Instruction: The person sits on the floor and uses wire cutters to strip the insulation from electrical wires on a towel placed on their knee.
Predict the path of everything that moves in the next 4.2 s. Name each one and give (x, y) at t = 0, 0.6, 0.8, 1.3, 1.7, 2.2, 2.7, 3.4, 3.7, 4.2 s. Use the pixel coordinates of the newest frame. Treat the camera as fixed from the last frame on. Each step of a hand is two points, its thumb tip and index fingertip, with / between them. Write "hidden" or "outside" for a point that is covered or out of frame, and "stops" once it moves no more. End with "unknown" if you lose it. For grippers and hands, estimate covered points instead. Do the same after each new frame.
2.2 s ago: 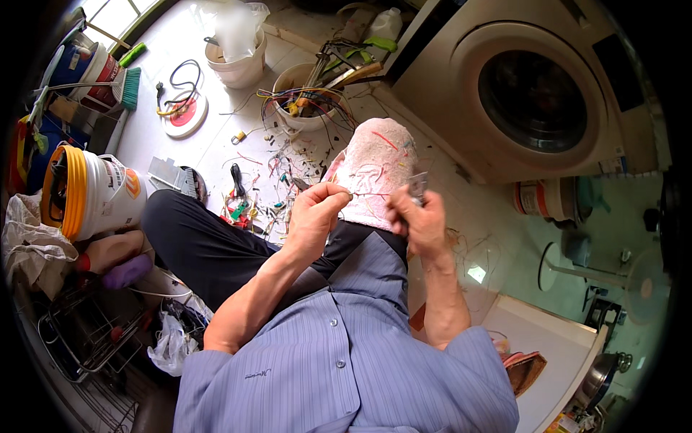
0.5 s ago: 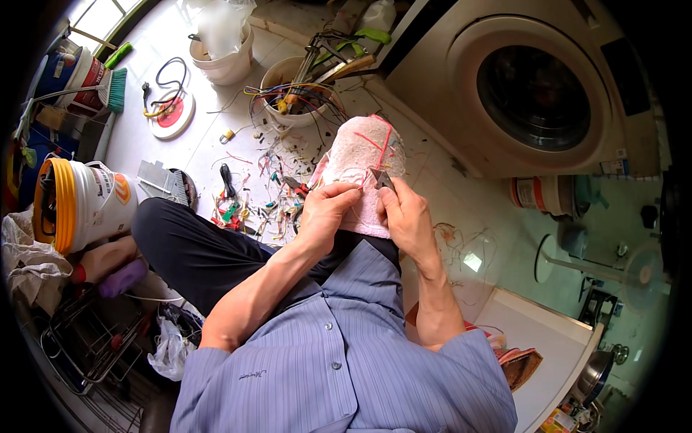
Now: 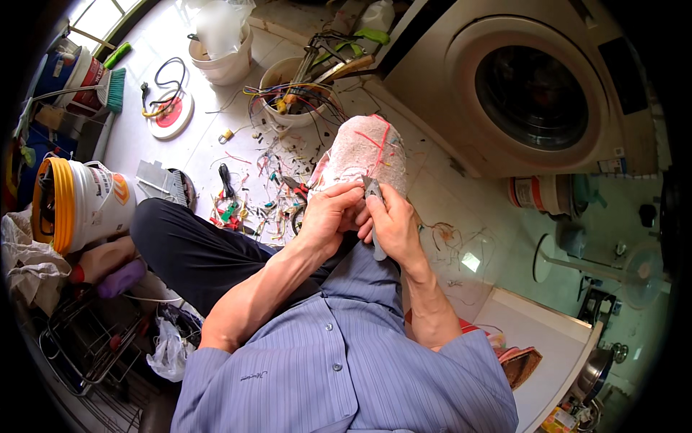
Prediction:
grey utility knife: (373, 194) (374, 192) (374, 191) (374, 191) (373, 193) (381, 191) (380, 190) (397, 185) (380, 192) (376, 193)
left hand: (361, 188)/(367, 188) (362, 188)/(367, 190) (362, 187)/(367, 188) (363, 188)/(367, 187) (362, 188)/(365, 187) (361, 190)/(364, 193) (361, 194)/(365, 194) (355, 189)/(358, 192) (356, 190)/(359, 196) (358, 200)/(356, 207)
right hand: (371, 196)/(365, 200) (371, 197)/(368, 202) (370, 196)/(367, 202) (370, 196)/(369, 203) (369, 201)/(369, 203) (376, 191)/(381, 183) (373, 193)/(378, 191) (383, 190)/(386, 199) (367, 196)/(365, 201) (363, 200)/(366, 200)

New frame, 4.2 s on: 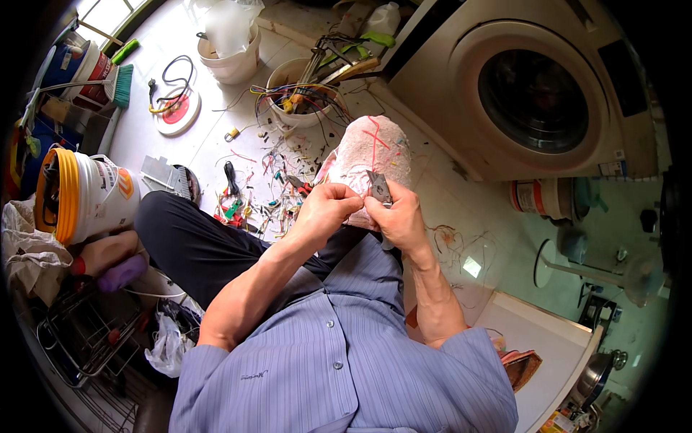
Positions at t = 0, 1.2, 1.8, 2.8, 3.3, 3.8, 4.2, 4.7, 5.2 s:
grey utility knife: (379, 191) (405, 182) (372, 198) (391, 176) (396, 187) (408, 186) (404, 185) (412, 184) (406, 180)
thin red wire: (374, 155) (372, 161) (368, 161) (366, 161) (405, 140) (399, 164) (399, 167) (391, 167) (393, 163)
left hand: (362, 197)/(360, 204) (352, 202)/(352, 207) (349, 199)/(349, 196) (350, 203)/(353, 200) (351, 198)/(353, 192) (354, 195)/(356, 193) (347, 196)/(346, 198) (346, 201)/(351, 199) (351, 201)/(353, 205)
right hand: (367, 198)/(370, 198) (385, 182)/(386, 192) (363, 201)/(368, 199) (374, 173)/(374, 182) (390, 162)/(390, 160) (396, 171)/(393, 171) (389, 174)/(387, 175) (399, 168)/(397, 170) (391, 164)/(392, 165)

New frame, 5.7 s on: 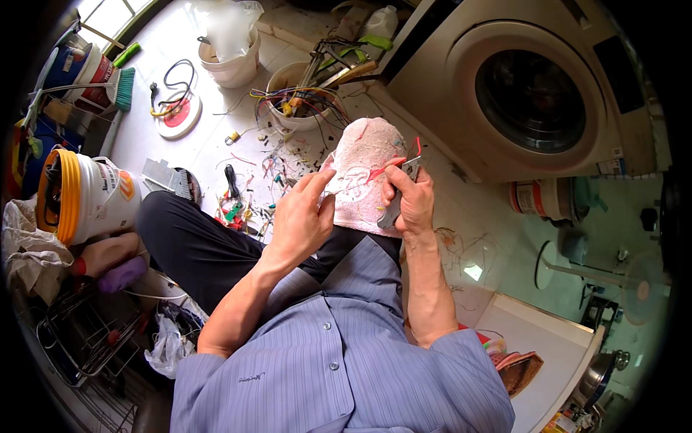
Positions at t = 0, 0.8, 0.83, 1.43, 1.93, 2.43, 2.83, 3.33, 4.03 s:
grey utility knife: (402, 184) (402, 177) (403, 177) (401, 177) (400, 173) (392, 210) stops
thin red wire: (391, 163) (393, 164) (393, 164) (394, 162) (388, 164) (395, 171) stops
left hand: (335, 196)/(335, 179) (363, 194)/(363, 198) (364, 193)/(364, 197) (364, 187)/(366, 194) (365, 190)/(367, 194) (370, 190)/(372, 200) (378, 198)/(378, 209) stops
right hand: (391, 167)/(389, 165) (389, 166)/(391, 171) (389, 165)/(391, 171) (387, 166)/(390, 173) (387, 164)/(387, 171) (389, 203)/(383, 211) (387, 206)/(385, 201) (385, 209)/(388, 202) (389, 213)/(392, 198)

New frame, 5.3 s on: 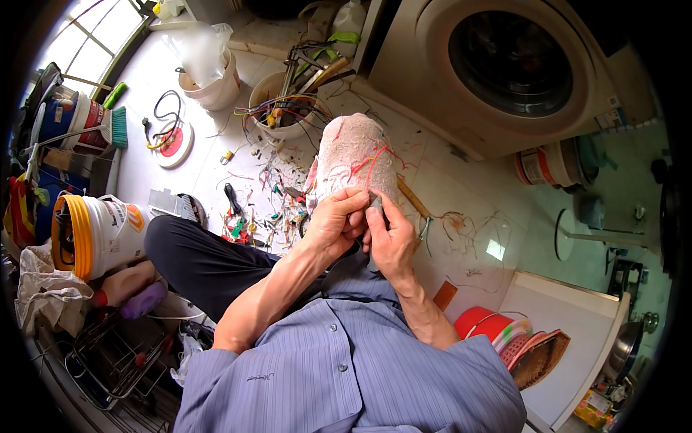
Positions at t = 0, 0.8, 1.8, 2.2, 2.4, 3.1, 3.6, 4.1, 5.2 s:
grey utility knife: (375, 206) (372, 206) (373, 206) (385, 184) (385, 182) (375, 189) (379, 184) (389, 185) (387, 197)
thin red wire: (374, 162) (369, 164) (369, 165) (374, 166) (374, 167) (365, 170) (367, 164) (366, 181) (367, 188)
left hand: (364, 191)/(362, 202) (361, 194)/(358, 202) (362, 195)/(363, 203) (360, 194)/(360, 205) (354, 201)/(356, 206) (339, 199)/(344, 203) (350, 204)/(352, 208) (348, 199)/(350, 204) (352, 199)/(355, 203)
right hand: (371, 211)/(369, 195) (368, 206)/(362, 193) (369, 204)/(362, 192) (376, 178)/(373, 184) (371, 176)/(371, 183) (359, 188)/(360, 195) (363, 183)/(365, 192) (373, 189)/(380, 190) (374, 192)/(374, 181)

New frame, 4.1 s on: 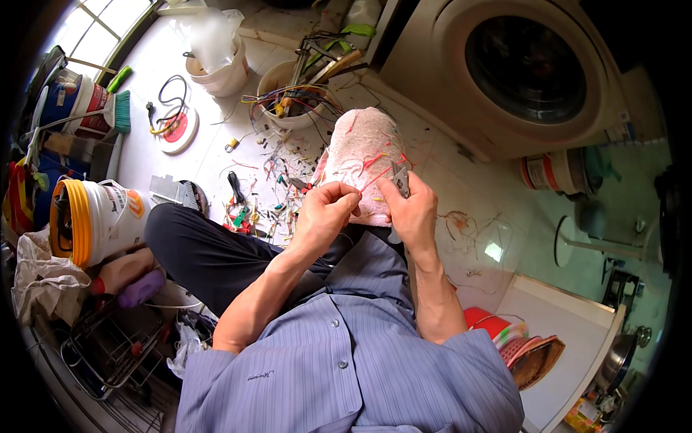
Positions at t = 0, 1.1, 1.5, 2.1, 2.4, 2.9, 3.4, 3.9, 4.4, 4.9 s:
grey utility knife: (400, 182) (399, 194) (386, 197) (442, 183) (404, 189) (388, 193) (401, 187) (384, 193) (385, 191) (390, 175)
thin red wire: (377, 176) (379, 185) (371, 190) (386, 190) (379, 187) (372, 191) (377, 188) (370, 190) (368, 190) (372, 179)
right hand: (385, 185)/(390, 186) (387, 188)/(387, 178) (379, 197)/(383, 198) (422, 172)/(420, 177) (390, 188)/(389, 182) (378, 198)/(382, 193) (386, 190)/(384, 182) (372, 199)/(375, 194) (376, 201)/(375, 197) (381, 177)/(384, 170)

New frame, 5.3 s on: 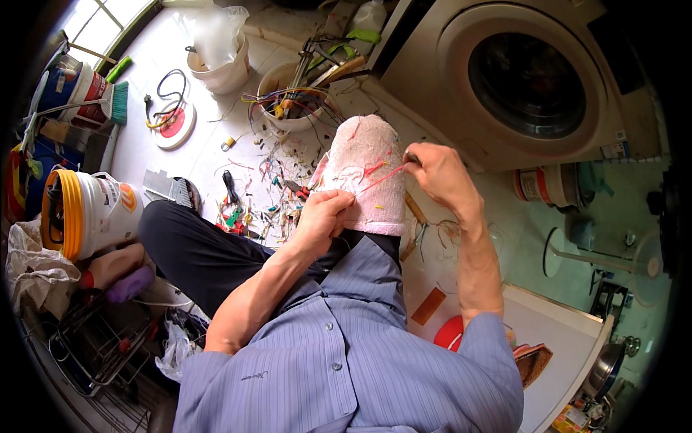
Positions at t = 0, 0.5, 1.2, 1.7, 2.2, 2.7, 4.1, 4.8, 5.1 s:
grey utility knife: (412, 160) (390, 153) (379, 172) (374, 174) (369, 173) (372, 173) (395, 192) (411, 167) (411, 170)
thin red wire: (387, 176) (377, 145) (376, 145) (378, 147) (378, 149) (377, 156) (374, 163) (402, 148) (409, 146)
left hand: (350, 195)/(353, 204) (351, 183)/(352, 194) (358, 168)/(356, 176) (359, 170)/(355, 171) (358, 175)/(357, 173) (343, 196)/(342, 197) (332, 192)/(332, 196) (347, 203)/(342, 177) (365, 208)/(359, 178)
right hand: (408, 164)/(411, 157) (383, 148)/(385, 141) (375, 176)/(380, 162) (374, 179)/(377, 167) (370, 180)/(375, 171) (372, 180)/(378, 170) (380, 187)/(382, 192) (393, 158)/(397, 165) (387, 163)/(395, 170)

